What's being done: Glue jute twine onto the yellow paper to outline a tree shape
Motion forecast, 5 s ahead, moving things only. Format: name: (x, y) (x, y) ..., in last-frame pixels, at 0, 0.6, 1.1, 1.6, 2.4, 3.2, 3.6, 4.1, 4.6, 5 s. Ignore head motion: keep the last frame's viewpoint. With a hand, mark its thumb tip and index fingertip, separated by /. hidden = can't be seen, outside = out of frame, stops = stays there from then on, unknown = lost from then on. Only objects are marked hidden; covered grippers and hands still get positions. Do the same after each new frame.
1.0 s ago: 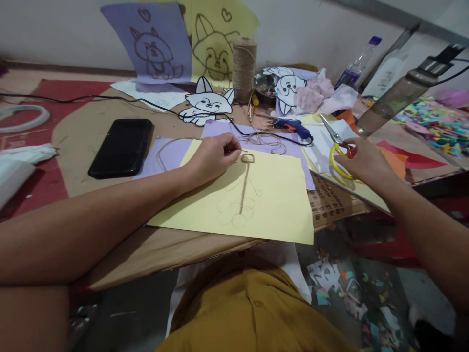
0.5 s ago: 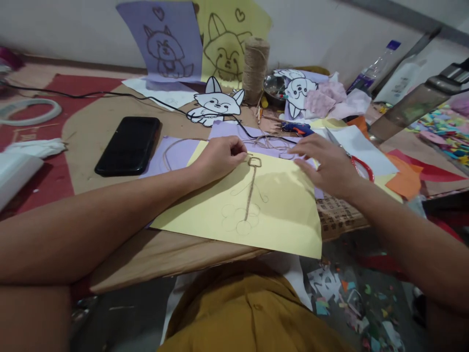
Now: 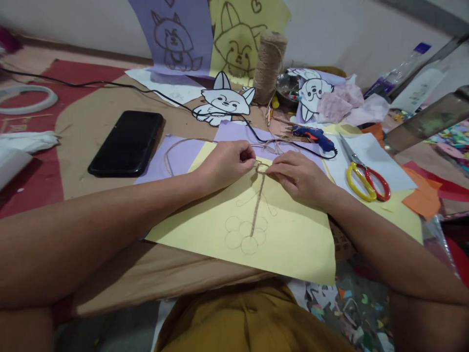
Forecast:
blue hot glue gun: (314, 137) (314, 137) (314, 137) (320, 128) (334, 107) (303, 148) stops
right hand: (274, 174)/(265, 175) (271, 179)/(261, 178) (288, 159)/(280, 159) unknown

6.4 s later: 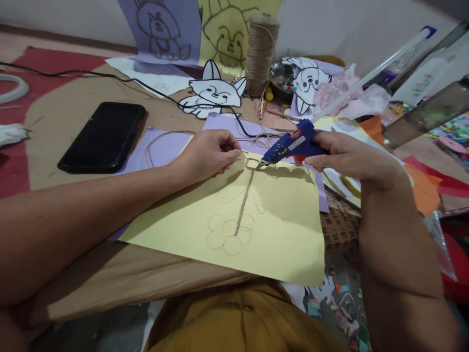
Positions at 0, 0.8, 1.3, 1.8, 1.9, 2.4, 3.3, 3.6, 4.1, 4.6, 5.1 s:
blue hot glue gun: (295, 144) (293, 141) (294, 140) (294, 141) (290, 142) (318, 104) (315, 137) stops
right hand: (297, 166)/(292, 153) (297, 162)/(291, 153) (299, 162)/(290, 151) (299, 163)/(290, 153) (295, 163)/(291, 154) (308, 125)/(314, 120) (258, 170)/(247, 166) (254, 174)/(250, 177) (257, 167)/(250, 167) (259, 166)/(248, 159) (262, 158)/(255, 146)

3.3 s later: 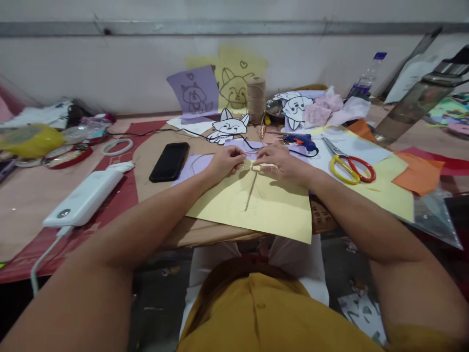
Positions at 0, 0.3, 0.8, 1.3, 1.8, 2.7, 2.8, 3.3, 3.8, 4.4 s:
yellow paper with twine outline: (253, 198) (253, 198) (253, 198) (253, 198) (253, 198) (256, 198) (256, 199) (263, 159) (267, 179) (265, 182)
loose length of jute twine: (246, 155) (247, 156) (248, 158) (248, 158) (248, 157) (230, 136) (229, 136) (213, 121) (214, 133) (215, 145)
left hand: (247, 158)/(244, 159) (248, 159)/(245, 159) (247, 160)/(245, 161) (248, 160)/(246, 161) (247, 159)/(245, 160) (229, 139)/(227, 140) (228, 139)/(226, 139) (214, 127)/(212, 130) unknown
right hand: (258, 169)/(252, 168) (257, 173)/(256, 177) (259, 168)/(255, 169) (260, 166)/(252, 163) (263, 162)/(258, 156) (262, 163)/(263, 156) (264, 163)/(264, 156) (286, 131)/(286, 133) (283, 136)/(281, 137) (265, 157)/(266, 151)

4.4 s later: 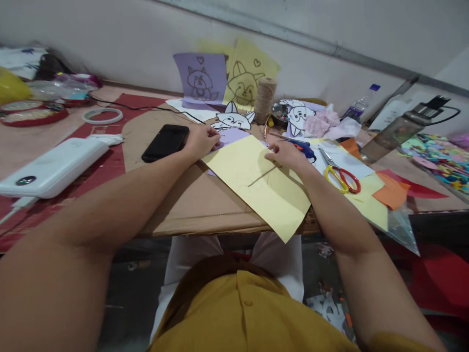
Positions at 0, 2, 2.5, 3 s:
yellow paper with twine outline: (262, 181) (260, 133) (252, 172) (251, 175)
left hand: (220, 140)/(220, 139) (222, 129)/(215, 125) (223, 147)/(219, 137) (213, 146)/(206, 133)
right hand: (266, 156)/(267, 152) (274, 154)/(285, 138) (336, 165)/(350, 164) (262, 118)/(269, 125)

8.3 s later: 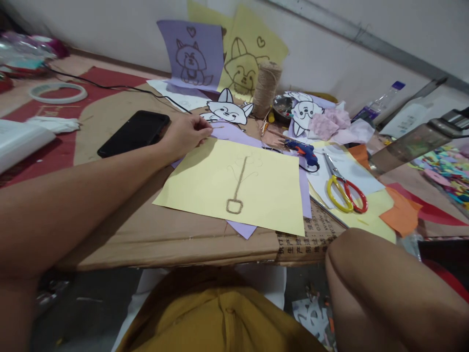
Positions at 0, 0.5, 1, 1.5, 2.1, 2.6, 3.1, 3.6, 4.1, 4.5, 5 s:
blue hot glue gun: (303, 151) (303, 151) (303, 151) (303, 151) (303, 151) (303, 151) (303, 151) (303, 151) (303, 151) (298, 147) (334, 104)
loose length of jute twine: (214, 128) (215, 127) (216, 128) (240, 142) (243, 142) (246, 145) (246, 146) (244, 147) (238, 146) (234, 142) (234, 143)
left hand: (212, 133)/(210, 133) (212, 131)/(211, 134) (213, 132)/(213, 133) (232, 144)/(234, 146) (236, 146)/(238, 149) (241, 148)/(240, 153) (243, 150)/(238, 158) (245, 150)/(239, 154) (235, 149)/(233, 151) (231, 145)/(228, 147) (230, 146)/(228, 148)

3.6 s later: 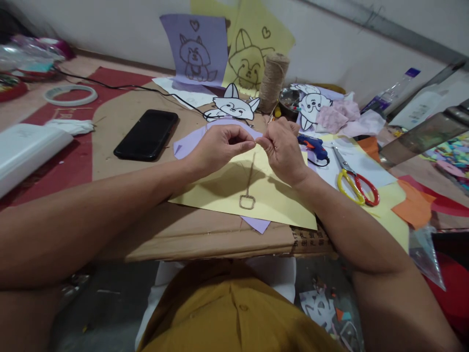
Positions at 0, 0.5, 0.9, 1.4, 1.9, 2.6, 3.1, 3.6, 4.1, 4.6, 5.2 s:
blue hot glue gun: (314, 146) (314, 146) (308, 141) (350, 95) (312, 109) (285, 123) stops
loose length of jute twine: (256, 142) (248, 142) (244, 138) (243, 138) (244, 132) stops
left hand: (256, 145)/(250, 149) (245, 144)/(243, 146) (241, 140)/(238, 142) (239, 141)/(237, 144) (240, 134)/(237, 137) (240, 137)/(236, 140) stops
right hand: (256, 141)/(262, 147) (284, 113)/(286, 125) (304, 137)/(318, 145) (327, 116)/(336, 109) (294, 135)/(300, 124) (281, 144)/(281, 138) (279, 145)/(283, 136) (279, 142)/(285, 134) (278, 145)/(284, 136) stops

